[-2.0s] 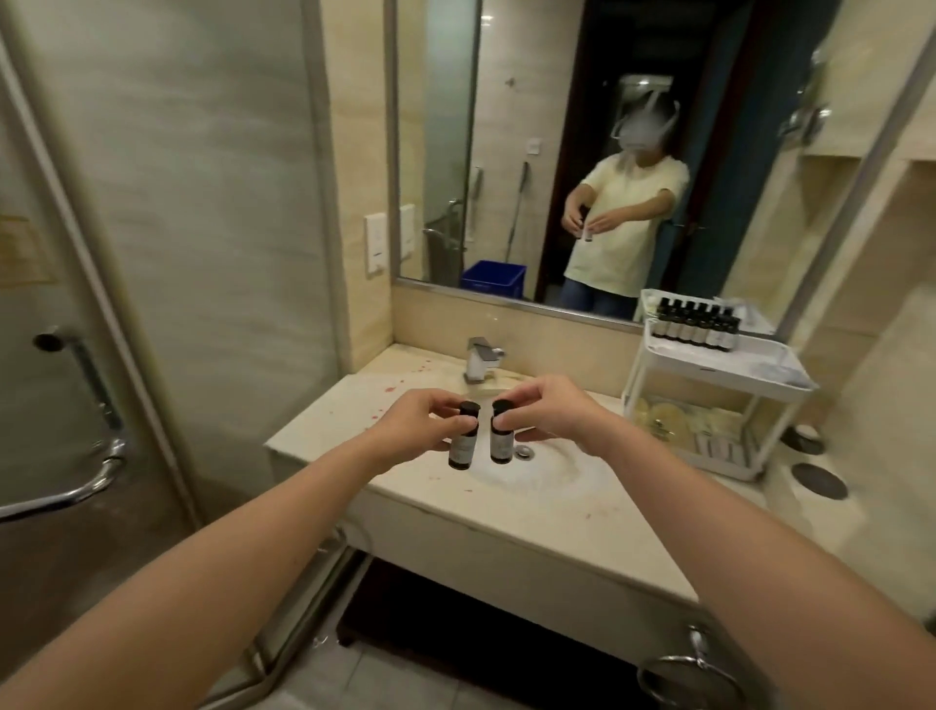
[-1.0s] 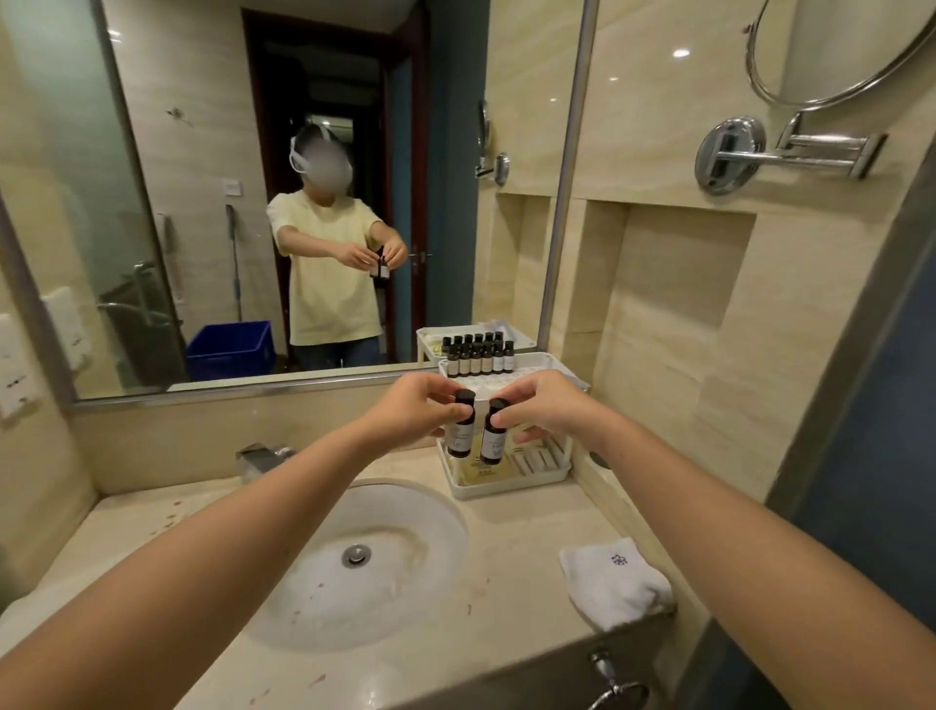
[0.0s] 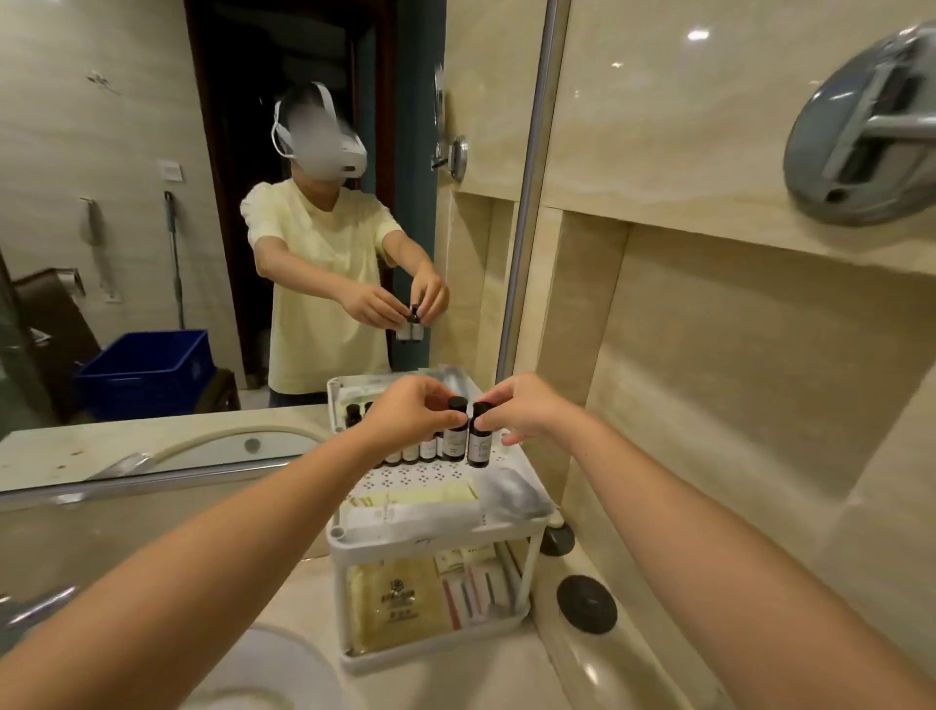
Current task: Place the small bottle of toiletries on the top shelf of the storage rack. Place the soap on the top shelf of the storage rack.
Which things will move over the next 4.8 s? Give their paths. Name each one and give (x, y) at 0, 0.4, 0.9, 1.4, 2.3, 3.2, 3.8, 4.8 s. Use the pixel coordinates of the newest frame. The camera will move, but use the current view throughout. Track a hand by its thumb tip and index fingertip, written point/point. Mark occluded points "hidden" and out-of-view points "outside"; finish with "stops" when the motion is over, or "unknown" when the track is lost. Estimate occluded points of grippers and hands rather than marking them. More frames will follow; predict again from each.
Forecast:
left hand: (467, 416)/(462, 409) (475, 407)/(462, 399) (471, 421)/(464, 411) (465, 420)/(460, 410) (398, 484)/(388, 440) outside unknown
right hand: (477, 428)/(472, 412) (480, 419)/(476, 411) (475, 433)/(472, 420) (476, 425)/(468, 414) (433, 475)/(420, 434) outside unknown

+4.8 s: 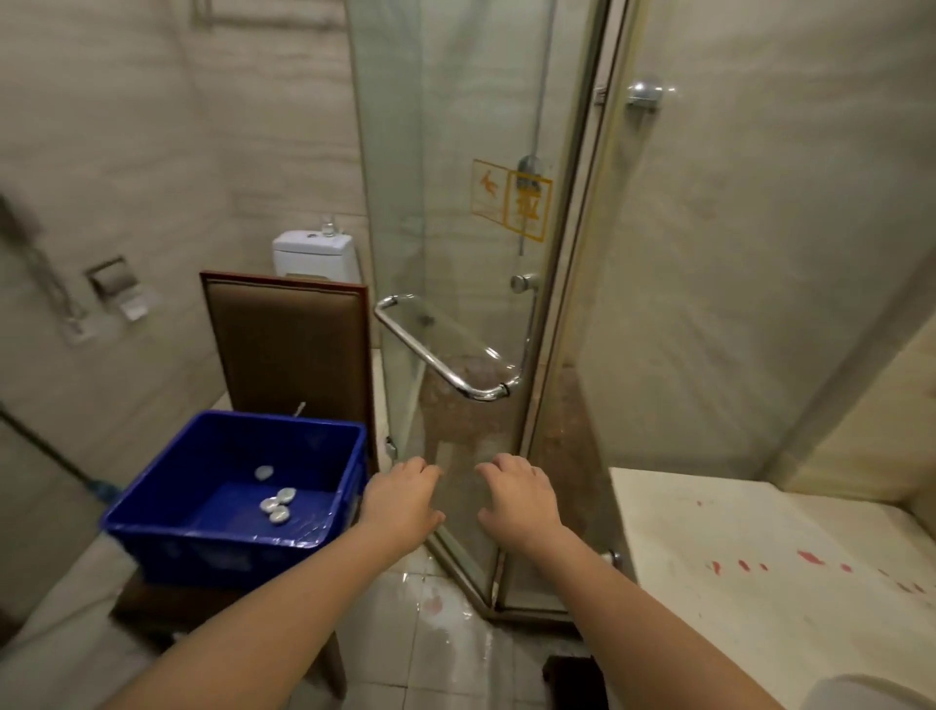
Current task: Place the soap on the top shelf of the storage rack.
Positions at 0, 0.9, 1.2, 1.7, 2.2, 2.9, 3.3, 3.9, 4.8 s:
white heart-shaped soap: (269, 505) (269, 505) (269, 505) (269, 505) (269, 505) (269, 505) (274, 501) (263, 509) (242, 457)
white heart-shaped soap: (279, 515) (279, 515) (279, 515) (279, 515) (279, 515) (279, 515) (281, 512) (283, 511) (269, 459)
left hand: (448, 504)/(444, 460) (252, 533)/(246, 494) (186, 524)/(185, 490) (171, 492)/(174, 464) (207, 454)/(209, 438) (255, 487)/(262, 476) (263, 507)/(276, 491) (258, 515)/(265, 501) (243, 462)/(249, 450)
right hand: (483, 502)/(477, 464) (293, 509)/(292, 474) (235, 502)/(237, 470) (214, 482)/(216, 456) (242, 447)/(247, 432) (284, 492)/(286, 486) (280, 512)/(285, 503) (275, 515)/(283, 507) (255, 468)/(266, 453)

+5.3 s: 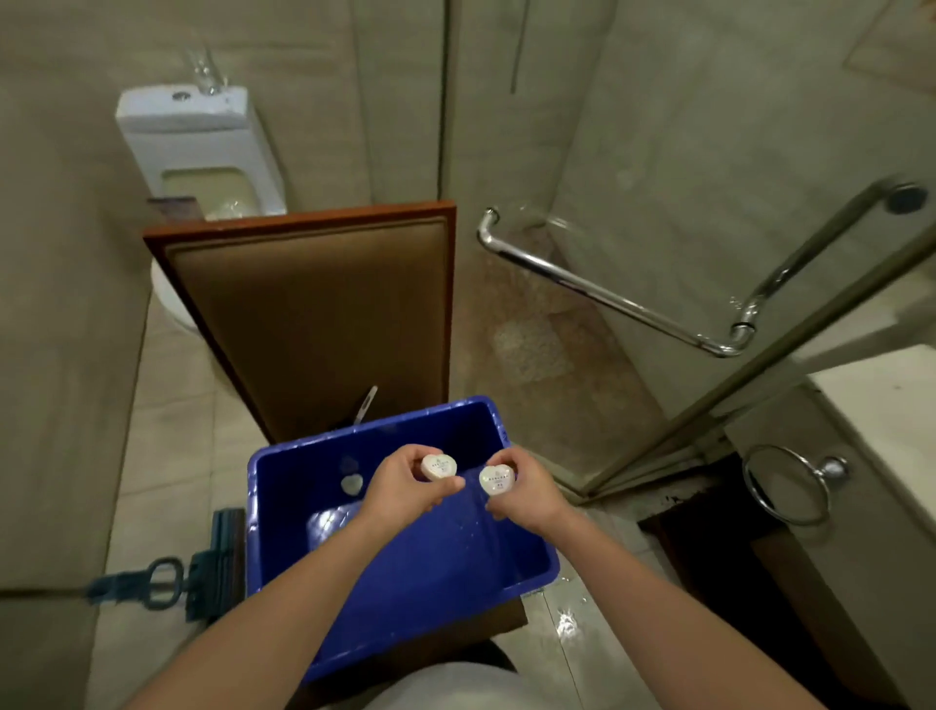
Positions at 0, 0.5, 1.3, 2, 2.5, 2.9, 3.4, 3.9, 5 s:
white heart-shaped soap: (439, 467) (573, 473) outside outside outside outside outside outside outside
white heart-shaped soap: (496, 479) (631, 477) outside outside outside outside outside outside outside
left hand: (462, 483)/(443, 456) (600, 507)/(575, 467) outside outside outside outside outside outside outside
right hand: (494, 511)/(491, 471) (615, 502)/(626, 467) outside outside outside outside outside outside outside

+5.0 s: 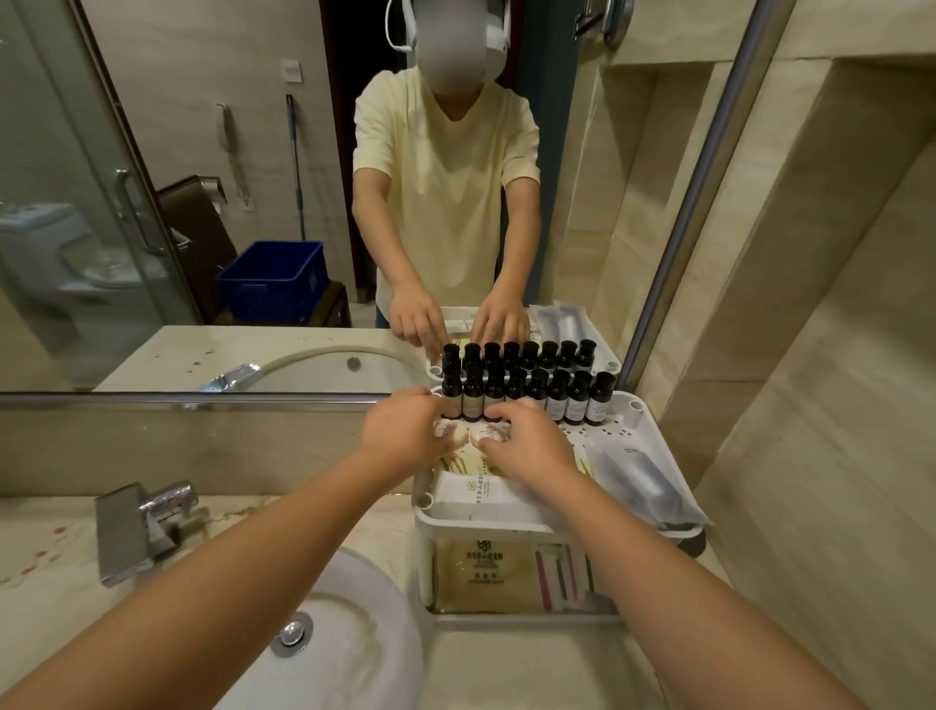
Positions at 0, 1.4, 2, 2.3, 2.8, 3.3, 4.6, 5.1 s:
left hand: (459, 431)/(451, 406) outside unknown
right hand: (480, 436)/(487, 404) outside unknown

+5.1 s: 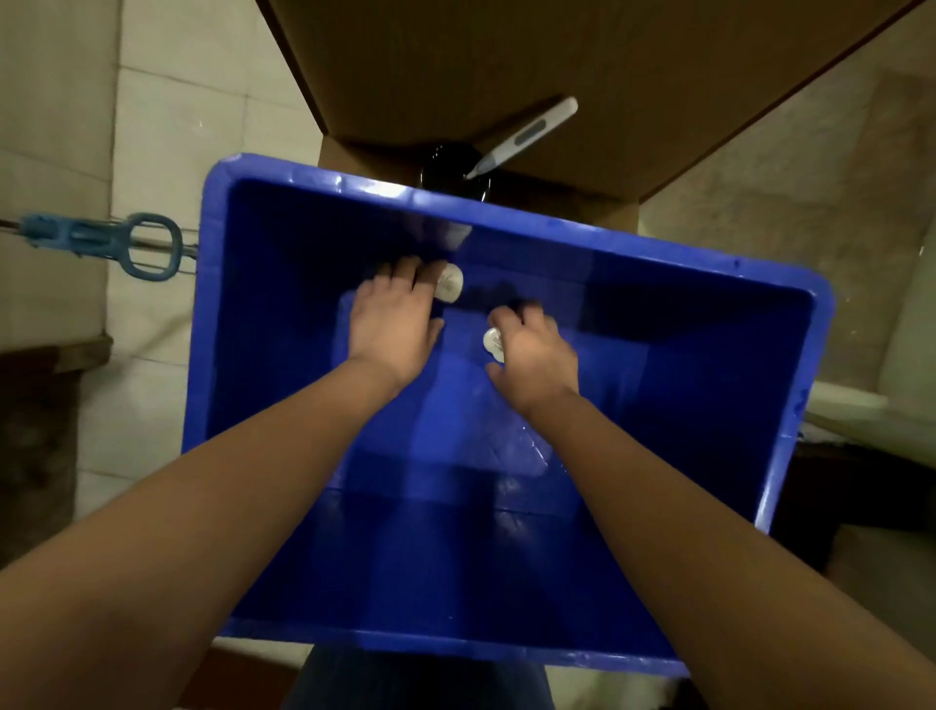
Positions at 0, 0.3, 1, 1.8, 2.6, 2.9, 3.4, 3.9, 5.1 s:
white heart-shaped soap: (448, 283) (458, 295) (459, 336) (492, 428) outside outside hidden hidden hidden
white heart-shaped soap: (494, 344) (497, 347) (502, 341) (562, 446) outside outside hidden hidden hidden
left hand: (439, 316)/(431, 265) (457, 325)/(445, 271) (448, 351)/(458, 320) (475, 457)/(500, 403) outside outside unknown
right hand: (501, 361)/(496, 320) (504, 363)/(498, 333) (511, 351)/(502, 333) (539, 482)/(574, 435) outside unknown

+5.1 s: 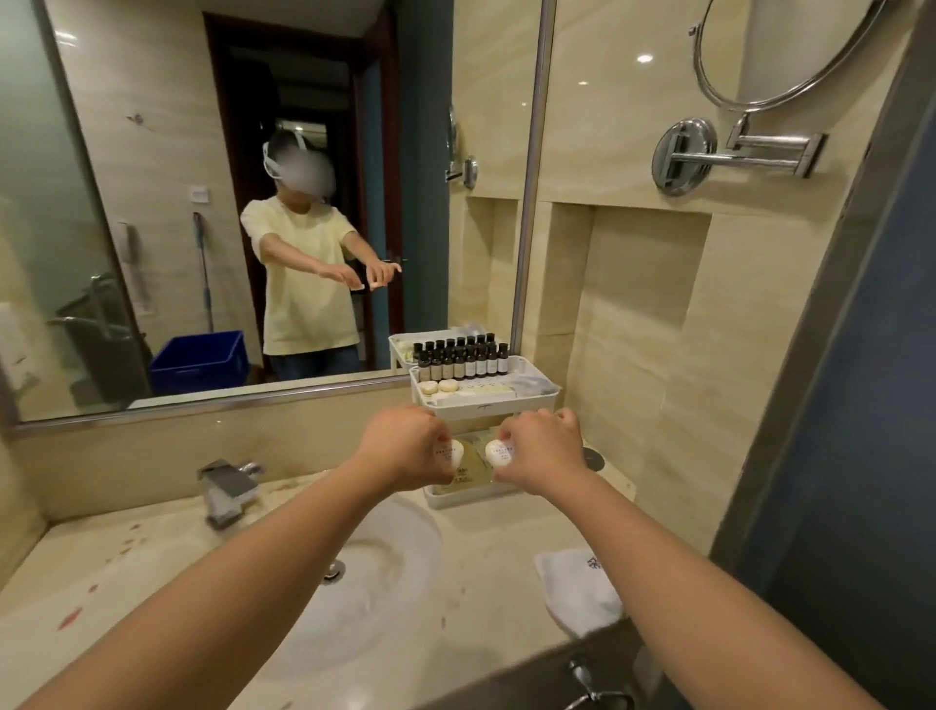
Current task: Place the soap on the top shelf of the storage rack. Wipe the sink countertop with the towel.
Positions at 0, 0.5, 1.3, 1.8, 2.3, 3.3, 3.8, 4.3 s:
white heart-shaped soap: (453, 454) (457, 391) (470, 371) (471, 380) (466, 376) (469, 383) stops
white heart-shaped soap: (499, 452) (491, 392) (487, 369) (483, 373) (486, 370) (488, 380) stops
left hand: (456, 463)/(447, 445) (460, 399)/(451, 389) (473, 371)/(465, 371) (474, 380)/(465, 376) (472, 371)/(464, 363) (510, 469)/(505, 448) (542, 547)/(539, 526) (552, 577)/(541, 550)
right hand: (494, 465)/(497, 440) (486, 398)/(488, 380) (484, 372)/(486, 365) (479, 377)/(487, 367) (485, 367)/(484, 363) (529, 457)/(527, 446) (562, 545)/(562, 528) (564, 590)/(576, 553)

